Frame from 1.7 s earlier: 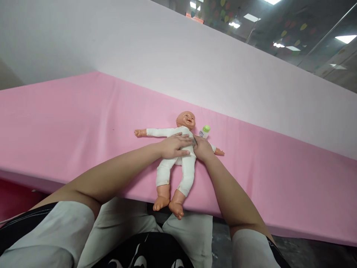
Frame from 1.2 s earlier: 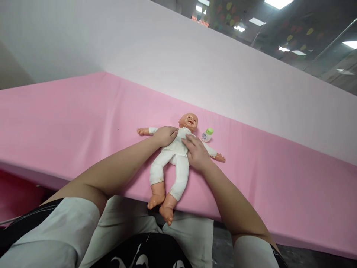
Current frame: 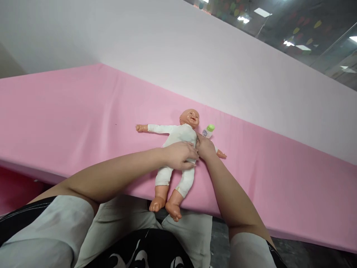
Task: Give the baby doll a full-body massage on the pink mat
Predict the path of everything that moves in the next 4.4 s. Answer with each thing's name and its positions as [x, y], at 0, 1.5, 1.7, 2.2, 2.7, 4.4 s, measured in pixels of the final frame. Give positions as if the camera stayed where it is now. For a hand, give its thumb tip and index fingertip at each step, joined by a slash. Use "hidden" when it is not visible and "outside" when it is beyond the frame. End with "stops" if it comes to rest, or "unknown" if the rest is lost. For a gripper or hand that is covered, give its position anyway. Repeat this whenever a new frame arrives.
left hand: [194, 164]/[200, 163] [178, 130]/[180, 130] [181, 131]/[183, 130] [195, 160]/[200, 155] [177, 130]/[180, 129] [152, 128]/[146, 123]
right hand: [197, 141]/[193, 135] [188, 140]/[187, 130] [196, 138]/[194, 133] [200, 141]/[195, 135] [199, 140]/[194, 134] [216, 154]/[220, 153]

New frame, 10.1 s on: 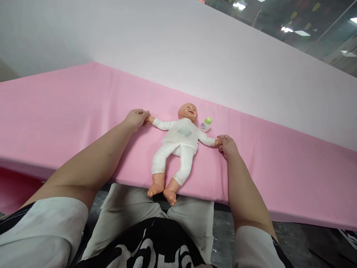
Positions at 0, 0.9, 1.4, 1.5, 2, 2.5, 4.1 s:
left hand: [151, 114]/[148, 116] [152, 116]/[150, 114] [159, 118]/[153, 115] [159, 117]/[154, 113] [175, 138]/[181, 133] [156, 115]/[152, 118] [163, 116]/[157, 114]
right hand: [218, 133]/[218, 138] [219, 134]/[222, 134] [216, 134]/[220, 133] [218, 132]/[224, 131] [194, 146]/[188, 140] [216, 134]/[224, 132] [211, 134]/[221, 124]

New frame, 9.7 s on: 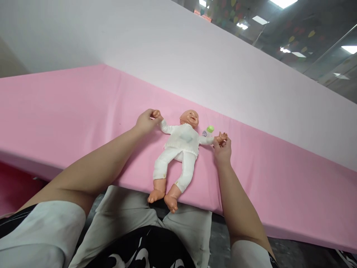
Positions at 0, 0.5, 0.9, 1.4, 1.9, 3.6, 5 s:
left hand: [162, 120]/[159, 116] [161, 127]/[160, 122] [169, 142]/[174, 133] [173, 159]/[184, 146] [175, 140]/[182, 138] [178, 157]/[179, 157] [179, 164]/[186, 163]
right hand: [214, 140]/[222, 135] [217, 142]/[227, 140] [219, 140]/[227, 140] [203, 142]/[202, 129] [197, 142]/[197, 133] unknown

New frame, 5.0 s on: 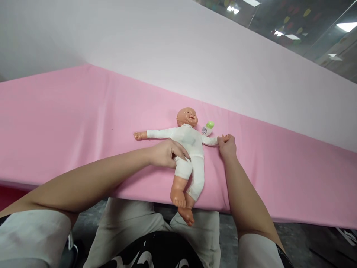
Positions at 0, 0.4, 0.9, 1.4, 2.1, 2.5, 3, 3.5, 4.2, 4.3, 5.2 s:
left hand: [181, 166]/[188, 165] [181, 153]/[186, 150] [175, 142]/[173, 142] [178, 165]/[173, 162] [176, 142]/[174, 141] [175, 147]/[175, 147] [178, 168]/[178, 172] [175, 141]/[174, 142] [177, 171]/[172, 171] [177, 173]/[172, 174] [175, 142]/[172, 144]
right hand: [219, 137]/[226, 134] [214, 135]/[220, 129] [199, 140]/[198, 131] [220, 136]/[227, 133] [203, 141]/[197, 130] [204, 138]/[206, 130] [215, 138]/[221, 135] [200, 141]/[196, 131] [220, 137]/[228, 135] [218, 138]/[227, 136] [200, 139]/[206, 129]

